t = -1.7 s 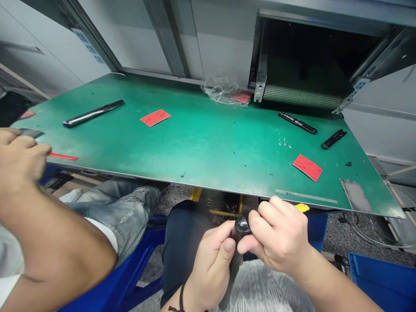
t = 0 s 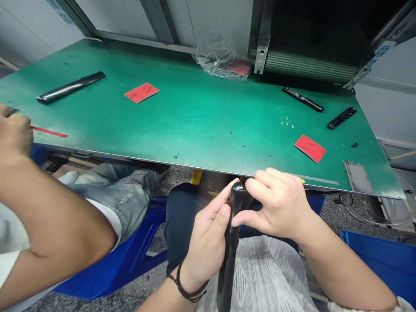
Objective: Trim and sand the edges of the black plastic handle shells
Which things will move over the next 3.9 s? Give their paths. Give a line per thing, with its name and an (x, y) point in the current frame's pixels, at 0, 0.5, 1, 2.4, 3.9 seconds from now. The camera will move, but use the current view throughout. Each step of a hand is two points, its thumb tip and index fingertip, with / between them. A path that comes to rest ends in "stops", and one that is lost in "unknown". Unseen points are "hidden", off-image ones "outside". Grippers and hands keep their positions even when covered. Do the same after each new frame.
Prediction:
black plastic handle shell: (230, 247) (230, 245) (231, 238) (228, 223) (209, 193)
yellow and blue trimming knife: (273, 191) (274, 189) (269, 201) (264, 213) (263, 228)
left hand: (228, 202)/(235, 182) (230, 198)/(237, 180) (228, 187)/(234, 172) (219, 175)/(225, 162) (191, 152)/(198, 149)
right hand: (228, 214)/(253, 198) (230, 216)/(253, 201) (223, 245)/(249, 213) (227, 233)/(245, 225) (219, 249)/(245, 242)

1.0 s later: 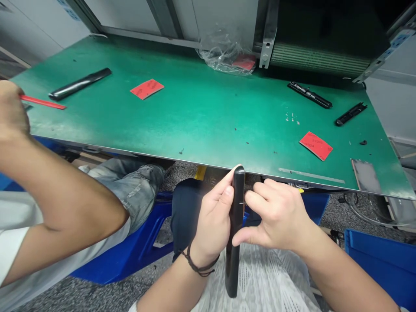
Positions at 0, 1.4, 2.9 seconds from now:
black plastic handle shell: (235, 232) (232, 218) (213, 189)
yellow and blue trimming knife: (273, 198) (268, 210) (267, 224)
left hand: (232, 183)/(238, 168) (223, 171)/(230, 158) (196, 148)/(203, 145)
right hand: (228, 239)/(253, 209) (231, 228)/(248, 221) (223, 243)/(248, 237)

